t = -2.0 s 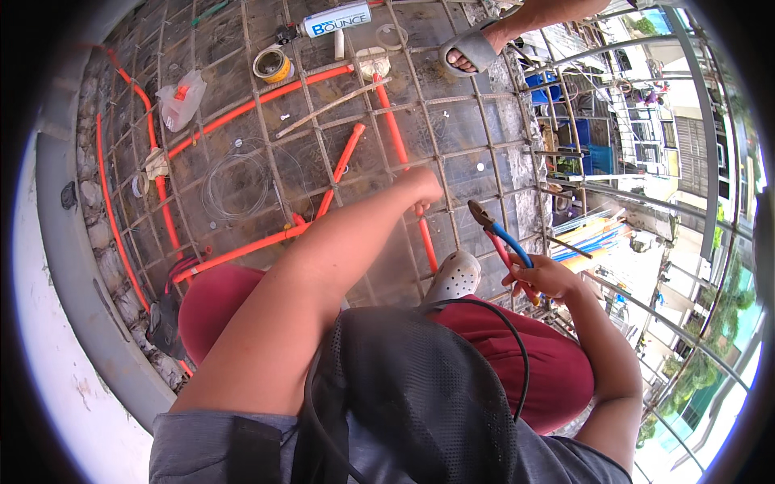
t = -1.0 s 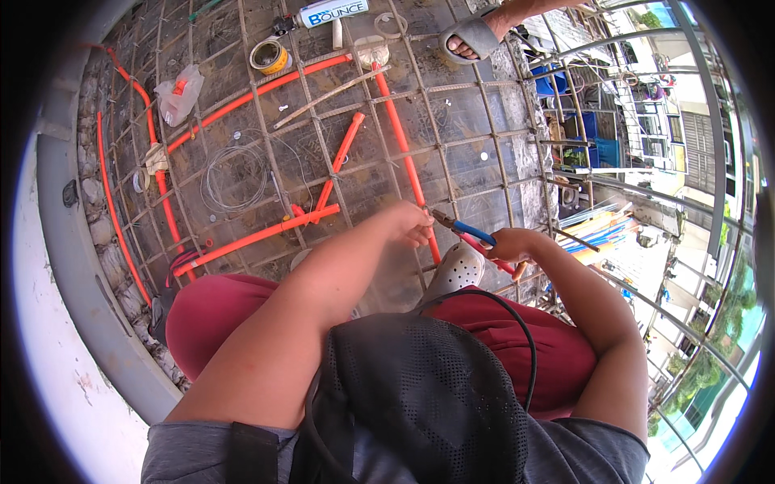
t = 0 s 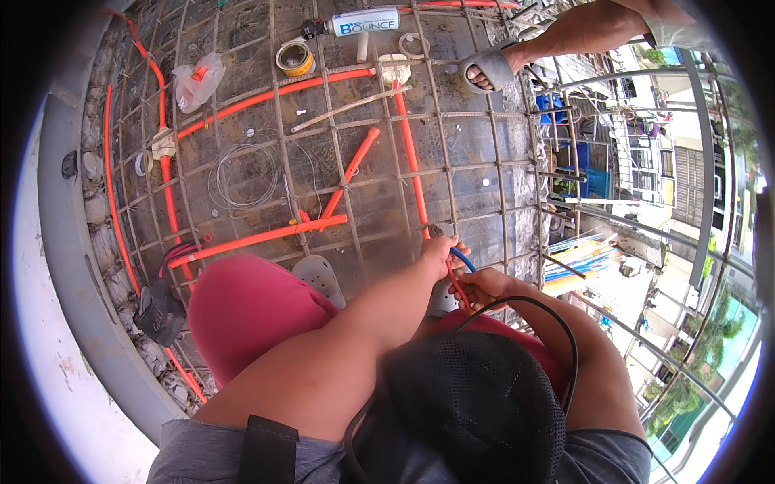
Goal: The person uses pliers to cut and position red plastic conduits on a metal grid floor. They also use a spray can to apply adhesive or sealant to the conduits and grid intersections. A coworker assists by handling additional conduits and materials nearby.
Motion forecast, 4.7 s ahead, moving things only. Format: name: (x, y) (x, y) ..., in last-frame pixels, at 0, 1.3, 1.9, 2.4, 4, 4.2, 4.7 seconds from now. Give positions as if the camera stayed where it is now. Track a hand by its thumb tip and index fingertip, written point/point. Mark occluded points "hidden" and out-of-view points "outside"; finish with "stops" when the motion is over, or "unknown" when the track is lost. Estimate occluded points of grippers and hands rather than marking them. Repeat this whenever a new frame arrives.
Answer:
pliers with red and blue handles: (454, 259) (444, 263) (532, 265) (534, 263) (469, 168) (465, 160) (481, 164)
left hand: (457, 235)/(458, 239) (429, 223)/(396, 218) (438, 227)/(396, 219) (438, 229)/(398, 224) (400, 233)/(388, 230) (399, 225)/(387, 225) (396, 211)/(384, 215)
right hand: (456, 276)/(450, 290) (448, 303)/(435, 290) (540, 337)/(542, 303) (553, 322)/(556, 305) (488, 194)/(496, 188) (487, 190)/(493, 187) (498, 194)/(498, 184)

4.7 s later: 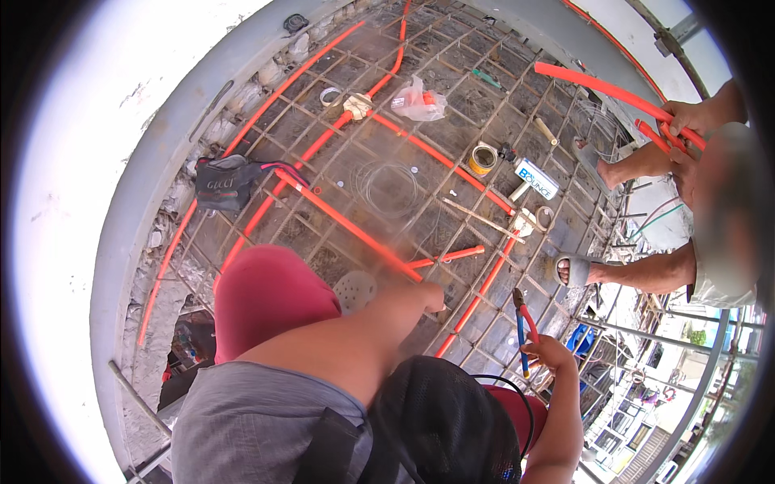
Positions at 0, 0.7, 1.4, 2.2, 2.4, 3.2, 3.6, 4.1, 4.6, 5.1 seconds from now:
pliers with red and blue handles: (526, 322) (522, 312) (520, 308) (536, 331) (542, 347) (537, 344) (535, 339) (534, 348) (533, 346) (536, 337)
left hand: (443, 309)/(432, 303) (444, 302)/(433, 299) (442, 306)/(424, 308) (263, 207)/(259, 204) (263, 223)/(257, 217) (269, 215)/(264, 218) (268, 213)/(264, 219) (269, 210)/(263, 219) (277, 215)/(260, 212) (277, 210)/(262, 210)
right hand: (522, 347)/(524, 343) (521, 336)/(523, 329) (521, 329)/(520, 328) (534, 354)/(536, 354) (537, 368)/(541, 368) (531, 371)/(533, 371) (532, 375)/(534, 375) (532, 376)/(534, 376) (534, 372)/(535, 372) (537, 362)/(538, 361)

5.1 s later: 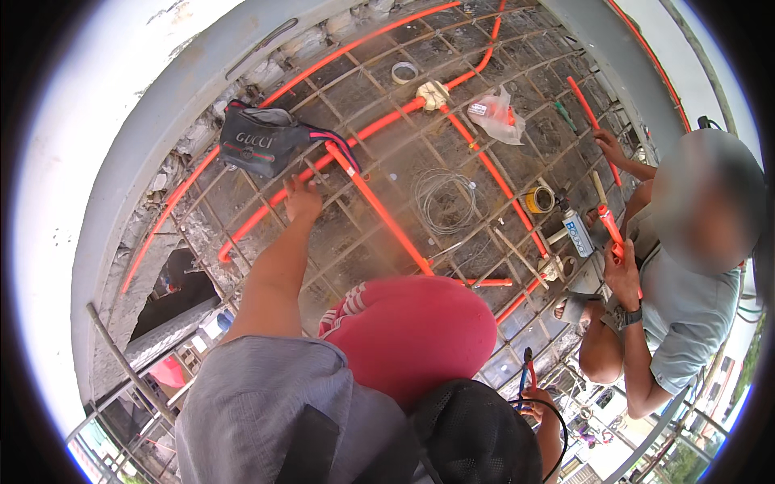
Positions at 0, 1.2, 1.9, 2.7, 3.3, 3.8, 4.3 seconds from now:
left hand: (311, 182)/(292, 176) (348, 193)/(325, 191) (360, 229)/(322, 191) stops

